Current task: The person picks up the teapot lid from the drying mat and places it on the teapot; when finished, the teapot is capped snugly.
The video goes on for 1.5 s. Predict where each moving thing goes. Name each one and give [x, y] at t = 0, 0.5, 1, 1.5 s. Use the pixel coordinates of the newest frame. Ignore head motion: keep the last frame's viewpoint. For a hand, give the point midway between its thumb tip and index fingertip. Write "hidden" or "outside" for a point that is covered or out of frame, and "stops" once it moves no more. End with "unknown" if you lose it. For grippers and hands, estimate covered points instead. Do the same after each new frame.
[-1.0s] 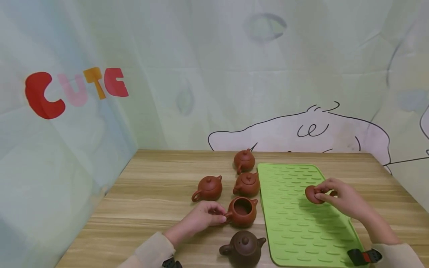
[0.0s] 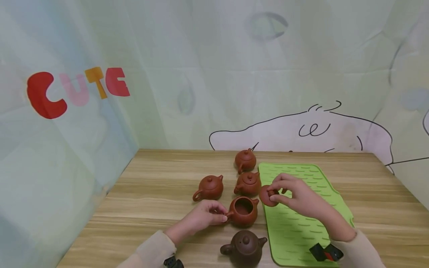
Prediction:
red clay teapot lid: [269, 196] [255, 198] [245, 204] [243, 206]
right hand: [259, 194] [246, 197] [237, 201] [234, 203]

